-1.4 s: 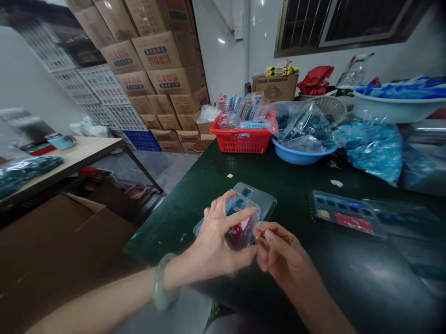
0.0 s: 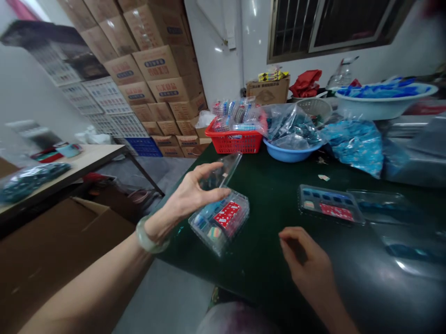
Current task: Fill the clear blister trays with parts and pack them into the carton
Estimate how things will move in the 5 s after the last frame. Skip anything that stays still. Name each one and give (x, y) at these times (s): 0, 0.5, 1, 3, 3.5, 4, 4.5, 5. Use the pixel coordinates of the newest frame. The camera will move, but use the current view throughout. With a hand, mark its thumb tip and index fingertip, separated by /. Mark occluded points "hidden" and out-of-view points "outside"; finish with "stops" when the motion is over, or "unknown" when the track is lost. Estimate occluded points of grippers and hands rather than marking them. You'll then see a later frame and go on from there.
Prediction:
stack of filled clear blister trays: (220, 223) (220, 223) (220, 223) (230, 251) (231, 248) (235, 237) (228, 228) (219, 218)
clear plastic blister tray: (222, 176) (223, 213) (226, 215) hidden hidden hidden hidden hidden
filled blister tray with teal, red and blue parts: (330, 205) (330, 205) (330, 205) (330, 205) (330, 205) (330, 205) (330, 205) (321, 196)
left hand: (230, 192)/(226, 166) (234, 231)/(228, 197) (230, 212)/(230, 201) (221, 239)/(229, 239) unknown
right hand: (282, 244)/(279, 239) (258, 249)/(254, 244) (243, 244)/(245, 229) (247, 236)/(258, 241) (248, 238)/(256, 230) (268, 241)/(269, 219) (330, 215)/(324, 212) (324, 218)/(310, 180)

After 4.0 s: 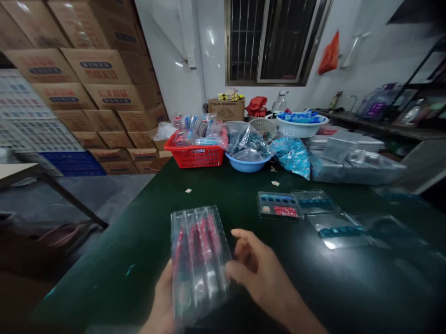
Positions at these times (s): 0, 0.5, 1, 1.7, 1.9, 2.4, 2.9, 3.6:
stack of filled clear blister trays: (200, 262) (192, 254) (182, 245) (182, 246) (172, 259) stops
filled blister tray with teal, red and blue parts: (279, 205) (279, 205) (275, 202) (264, 207) (234, 218) (184, 224) (178, 213) (191, 237)
left hand: (185, 257)/(189, 260) (179, 250)/(183, 251) (188, 230)/(190, 229) (190, 228)/(188, 218) (189, 220)/(184, 203) (158, 227)/(166, 213) (148, 213)/(152, 211) (170, 237)/(169, 223)
right hand: (232, 257)/(233, 233) (283, 217)/(279, 215) (280, 221)/(267, 189) (275, 221)/(257, 193) (254, 230)/(227, 199) (205, 208)/(213, 178) (197, 188)/(197, 189) (205, 211)/(207, 213)

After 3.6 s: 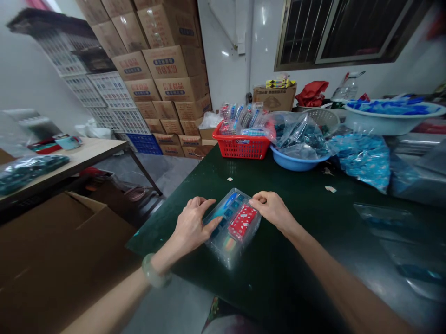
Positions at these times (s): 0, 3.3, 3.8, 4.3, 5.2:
filled blister tray with teal, red and blue parts: (233, 220) hidden (214, 189) stops
stack of open trays with blue pens and red parts: hidden hidden hidden (288, 174) (312, 230)
clear blister lid with teal squares: (422, 273) hidden hidden (367, 263) (361, 312)
clear tray with blue pen and red part: hidden hidden hidden (288, 164) (311, 223)

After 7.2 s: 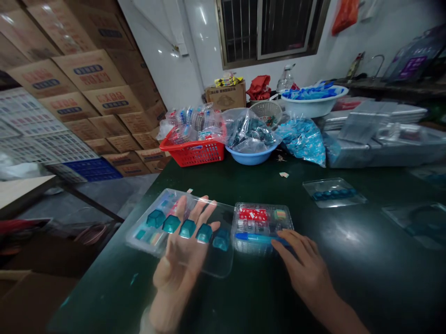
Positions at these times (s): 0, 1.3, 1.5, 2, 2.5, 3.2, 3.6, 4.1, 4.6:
clear blister lid with teal squares: (185, 230) (267, 225) (267, 226) (266, 224) (268, 211) (222, 228) (187, 240) (205, 233) (204, 239)
clear tray with blue pen and red part: (262, 225) (262, 225) (262, 225) (267, 230) (270, 216) (221, 233) (184, 246) (201, 239) (199, 245)
left hand: (170, 253)/(188, 198) (269, 245)/(282, 211) (270, 250)/(283, 214) (268, 247)/(277, 212) (268, 231)/(276, 198) unknown
right hand: (289, 250)/(274, 243) (292, 249)/(299, 237) (290, 249)/(299, 235) (289, 248)/(293, 234) (289, 249)/(287, 230) (278, 240)/(280, 219) (222, 219)/(223, 208) (235, 214)/(236, 219) (225, 213)/(224, 216)

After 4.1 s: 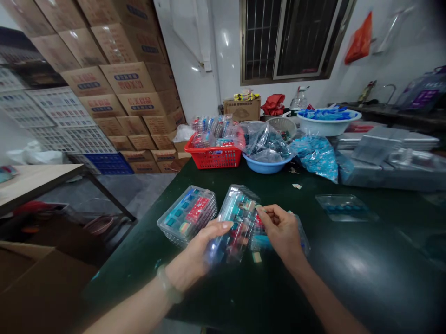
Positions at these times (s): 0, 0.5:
right hand: (260, 209)/(258, 215) (251, 208)/(248, 211)

